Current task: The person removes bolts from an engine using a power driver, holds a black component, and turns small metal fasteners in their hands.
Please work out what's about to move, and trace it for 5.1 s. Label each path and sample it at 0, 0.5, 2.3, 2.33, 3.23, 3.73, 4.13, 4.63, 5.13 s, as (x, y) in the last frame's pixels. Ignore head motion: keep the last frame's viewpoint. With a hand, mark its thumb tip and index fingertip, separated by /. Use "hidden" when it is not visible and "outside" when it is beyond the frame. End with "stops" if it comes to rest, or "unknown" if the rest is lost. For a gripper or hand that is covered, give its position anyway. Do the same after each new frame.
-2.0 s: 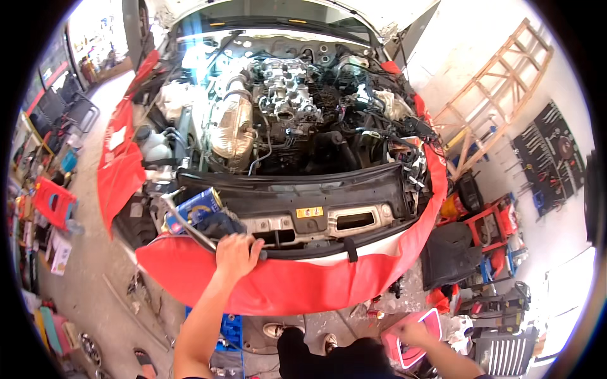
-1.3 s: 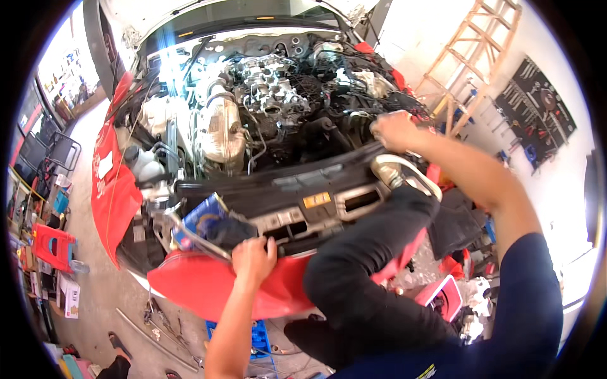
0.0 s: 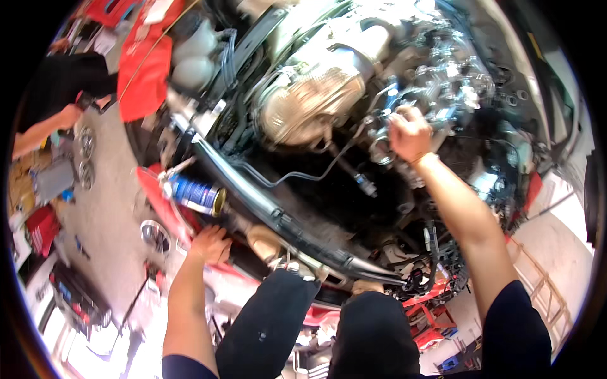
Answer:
metal socket bit: hidden hidden hidden hidden hidden hidden (455, 82) (310, 46) hidden
left hand: (227, 249)/(226, 244) (263, 365)/(258, 357) unknown
right hand: (391, 120)/(391, 117) (485, 351)/(483, 342) unknown

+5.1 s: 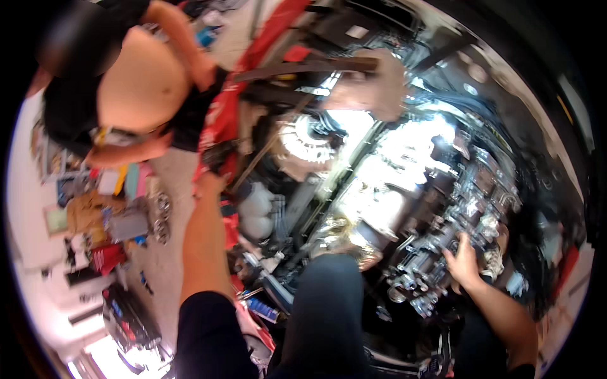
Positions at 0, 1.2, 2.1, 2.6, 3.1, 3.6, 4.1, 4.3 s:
black and red cordless power driver: (218, 159) (493, 244) (511, 319) (513, 317) (524, 299) (503, 307) (488, 309) (489, 305)
metal socket bit: hidden hidden (470, 279) (481, 269) (507, 236) (474, 267) (467, 268) (465, 269)
left hand: (223, 177)/(204, 176) (458, 268)/(460, 253) (457, 267)/(456, 267) (475, 247)/(487, 250) (501, 216)/(521, 214) (466, 255)/(478, 256) (459, 262)/(470, 263) (458, 263)/(469, 264)
right hand: (443, 252)/(456, 236) (486, 276)/(480, 257) (526, 317)/(520, 311) (522, 321)/(520, 314) (511, 313)/(517, 303) (510, 322)/(523, 298) (492, 321)/(500, 306) (493, 319)/(499, 305)

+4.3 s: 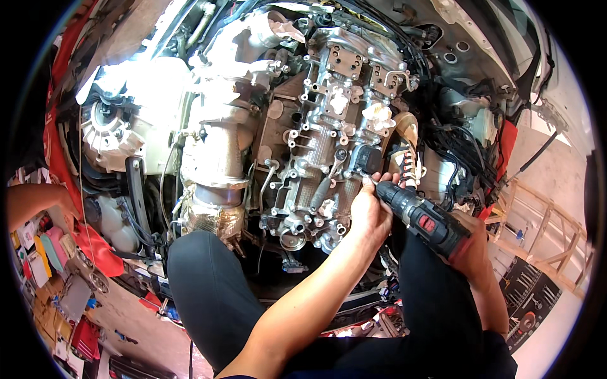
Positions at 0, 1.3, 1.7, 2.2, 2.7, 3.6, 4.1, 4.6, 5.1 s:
black and red cordless power driver: (427, 221) (428, 214) (436, 220) (452, 184) (441, 175) (457, 161) (447, 184) (444, 179) (449, 178)
metal socket bit: (373, 182) (368, 177) (372, 169) (377, 159) (382, 149) hidden hidden (395, 149) (402, 149)
left hand: (362, 176)/(378, 173) (355, 164)/(368, 166) (364, 166)/(372, 171) (386, 151)/(397, 150) (376, 150)/(391, 144) (380, 154)/(383, 143) (376, 162)/(378, 143) (373, 163)/(366, 134) (374, 160)/(373, 143)
right hand: (440, 237)/(441, 218) (440, 237)/(445, 211) (449, 247)/(449, 218) (457, 217)/(457, 188) (468, 204)/(468, 180) (458, 196)/(460, 172) (455, 210)/(457, 203) (451, 211)/(451, 184) (458, 204)/(462, 194)

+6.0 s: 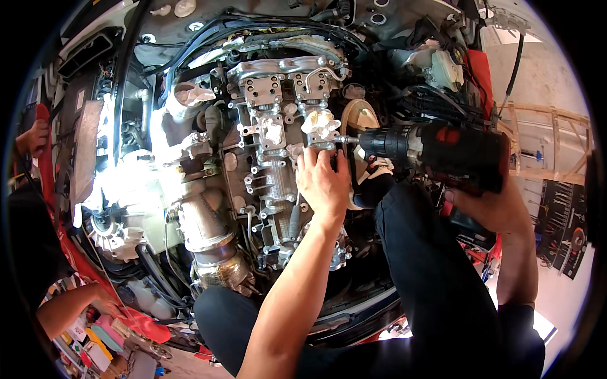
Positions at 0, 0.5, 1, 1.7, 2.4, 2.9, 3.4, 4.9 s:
black and red cordless power driver: (441, 152) (441, 141) (437, 143) (383, 152) (156, 326) (143, 304) (144, 308) (134, 319)
metal socket bit: (347, 139) (353, 124) (347, 127) hidden hidden hidden hidden hidden
left hand: (338, 155)/(330, 157) (335, 132)/(326, 138) (327, 188)/(316, 186) (235, 234)/(259, 235) (132, 329)/(143, 315) (129, 319)/(139, 307) (132, 325)/(143, 317) (328, 188)/(319, 183)
right hand: (451, 199)/(448, 155) (450, 188)/(452, 147) (445, 189)/(447, 147) (380, 195)/(373, 172) (172, 351)/(162, 331) (290, 183)/(289, 169) (322, 169)/(348, 154) (323, 158)/(343, 173)

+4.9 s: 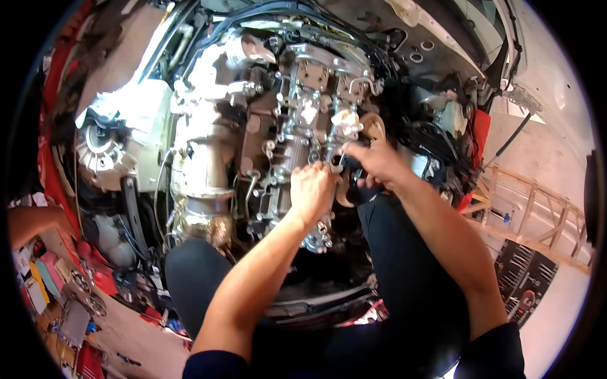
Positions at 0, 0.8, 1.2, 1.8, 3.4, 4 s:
black solenoid with silver flange: (353, 168) (374, 162) (392, 170) (392, 176) (412, 160) (372, 187)
small metal bolt: hidden hidden (227, 183) hidden (371, 178) hidden
left hand: (335, 177)/(328, 170) (269, 187)/(276, 171) (219, 177)/(225, 174) (231, 178)/(233, 170) (372, 185)/(372, 177) (349, 205)/(322, 175)
right hand: (344, 149)/(353, 168) (374, 181)/(361, 155) (387, 193)/(375, 161) (383, 198)/(375, 165) (414, 188)/(384, 144) (355, 191)/(346, 182)

